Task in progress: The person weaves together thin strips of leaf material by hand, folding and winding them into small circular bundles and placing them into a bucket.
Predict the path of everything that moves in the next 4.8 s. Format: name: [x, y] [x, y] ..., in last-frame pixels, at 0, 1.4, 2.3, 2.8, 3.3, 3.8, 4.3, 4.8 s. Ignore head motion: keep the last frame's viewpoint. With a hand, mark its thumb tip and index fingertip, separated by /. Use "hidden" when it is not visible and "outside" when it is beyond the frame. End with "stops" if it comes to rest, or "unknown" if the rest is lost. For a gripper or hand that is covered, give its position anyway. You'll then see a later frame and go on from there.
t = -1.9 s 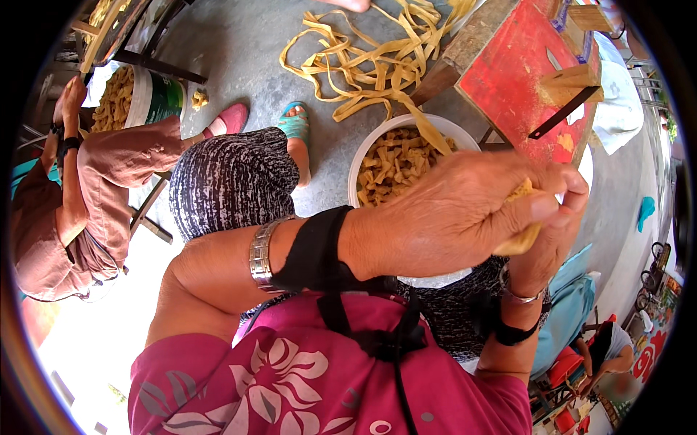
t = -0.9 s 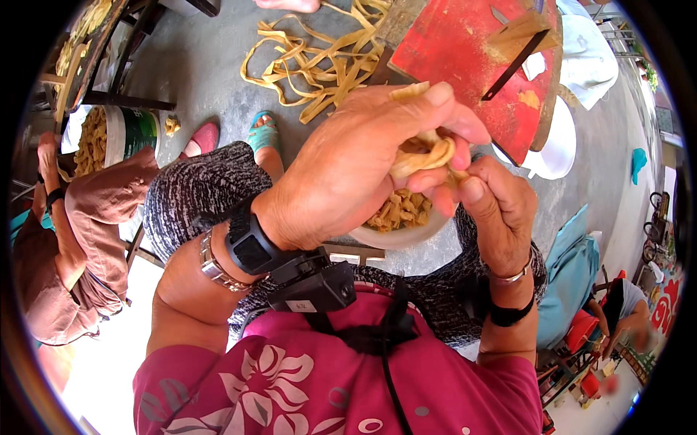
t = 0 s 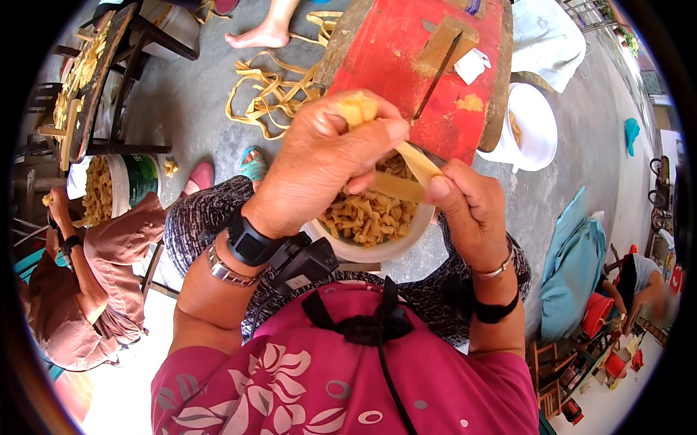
long yellow strip: [414, 163] [356, 214] [383, 185] [390, 195] [394, 202] [337, 164] [342, 167] [358, 147]
left hand: [396, 120]/[402, 130] [373, 132]/[390, 157] [370, 184]/[368, 168] [384, 197]/[413, 139] [361, 137]/[414, 161] [277, 90]/[358, 142] [300, 94]/[367, 141] [375, 143]/[382, 150]
right hand: [432, 182]/[432, 190] [337, 300]/[345, 283] [398, 157]/[390, 182] [413, 169]/[386, 172] [439, 157]/[408, 149] [429, 184]/[429, 189] [392, 204]/[403, 219] [394, 195]/[412, 205]

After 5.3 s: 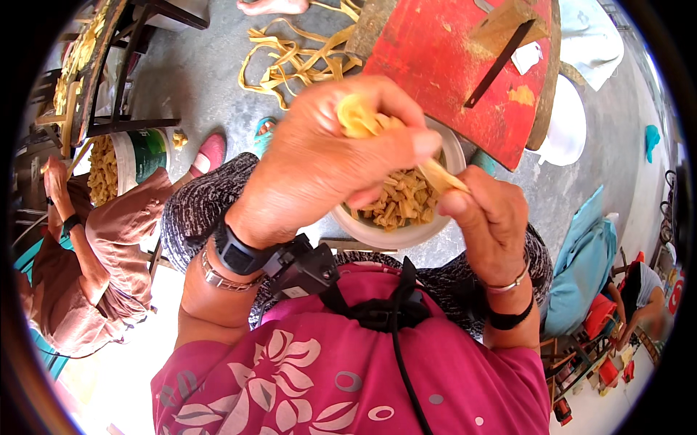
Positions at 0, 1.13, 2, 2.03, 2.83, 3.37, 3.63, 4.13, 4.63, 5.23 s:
long yellow strip: [408, 147] [534, 101] [486, 190] [491, 183] [414, 208] [478, 216] [454, 206] [402, 186] [393, 144] [390, 149]
left hand: [423, 128]/[415, 131] [461, 70]/[454, 82] [439, 184]/[430, 189] [439, 195]/[433, 194] [430, 181]/[433, 156] [456, 224]/[490, 154] [466, 217]/[487, 137] [384, 95]/[455, 184] [321, 60]/[410, 109] [395, 106]/[400, 146]
right hand: [441, 193]/[454, 202] [536, 136]/[530, 141] [481, 198]/[456, 201] [486, 186]/[461, 189] [447, 195]/[429, 171] [505, 199]/[466, 172] [482, 189]/[455, 157] [465, 209]/[474, 191] [473, 203]/[484, 203] [440, 202]/[432, 194]

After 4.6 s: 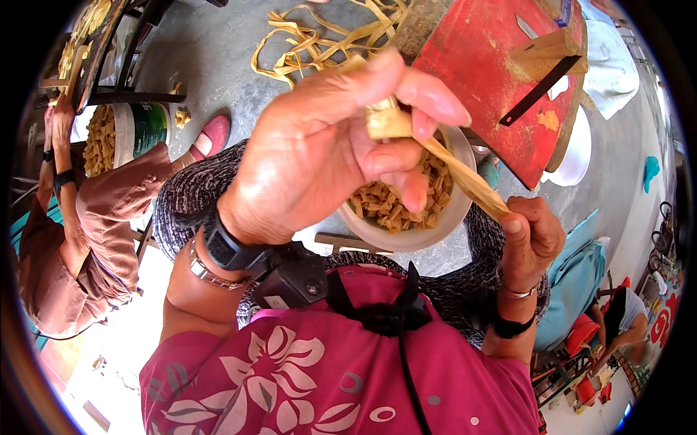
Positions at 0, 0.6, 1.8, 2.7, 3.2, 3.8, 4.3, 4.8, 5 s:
long yellow strip: [430, 147] [420, 151] [556, 94] [522, 162] [429, 216] [452, 227] [417, 214] [449, 245] [444, 258]
left hand: [384, 47]/[463, 116] [442, 109]/[434, 150] [560, 68]/[556, 77] [492, 176]/[468, 177] [466, 173]/[456, 198] [435, 223]/[452, 218] [428, 226]/[427, 209] [439, 260]/[479, 222] [428, 249]/[484, 212]
right hand: [494, 214]/[501, 215] [462, 210]/[451, 201] [578, 141]/[569, 151] [525, 204]/[528, 195] [397, 285]/[391, 271] [462, 203]/[436, 221] [443, 220]/[433, 212] [477, 242]/[456, 229] [476, 240]/[452, 229]

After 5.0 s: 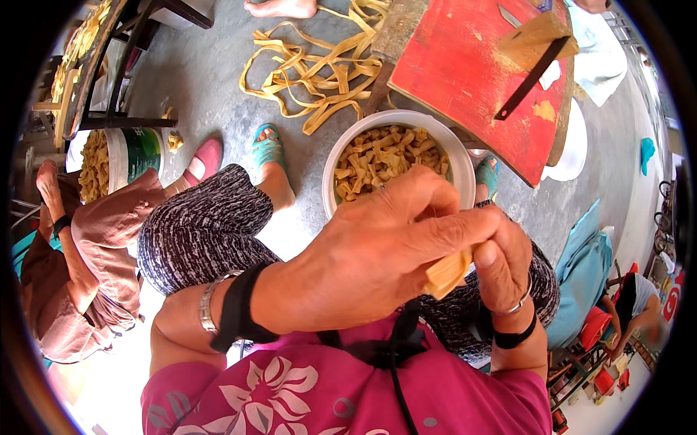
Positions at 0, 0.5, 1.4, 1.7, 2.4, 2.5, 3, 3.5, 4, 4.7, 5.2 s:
long yellow strip: [449, 270] [446, 272] [419, 178] [433, 185] [557, 79] [553, 68] [487, 160] [421, 224] [451, 178] [429, 196] [441, 193]
left hand: [431, 261]/[489, 216] [459, 218]/[489, 251] [432, 163]/[434, 180] [438, 162]/[438, 168] [543, 43]/[542, 53] [534, 35]/[529, 41] [479, 174]/[450, 169] [456, 189]/[446, 218] [431, 182]/[443, 171] [451, 166]/[461, 141] [477, 206]/[487, 158]
right hand: [483, 247]/[455, 237] [487, 270]/[480, 182] [460, 216]/[452, 212] [462, 223]/[456, 232] [593, 133]/[588, 145] [587, 116]/[583, 126] [500, 211]/[506, 201] [372, 301]/[377, 292] [469, 171]/[450, 173] [462, 189]/[450, 169] [478, 190]/[452, 178]

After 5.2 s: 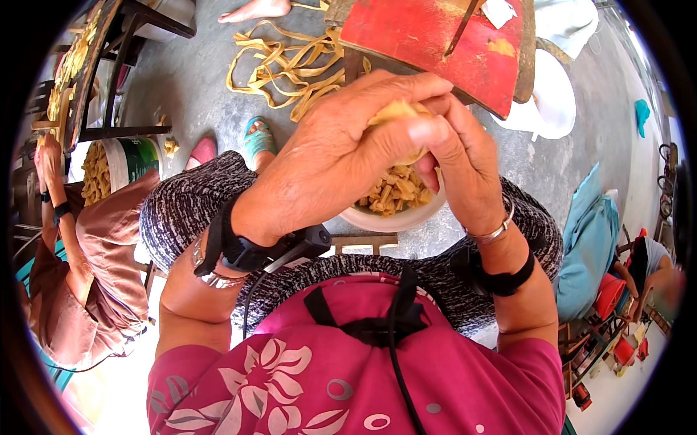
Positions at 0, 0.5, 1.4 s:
long yellow strip: [399, 125] [365, 127] [360, 98]
left hand: [429, 123]/[440, 89] [347, 36]/[423, 92] [415, 117]/[407, 111]
right hand: [434, 116]/[412, 115] [451, 116]/[433, 97] [412, 150]/[403, 150]

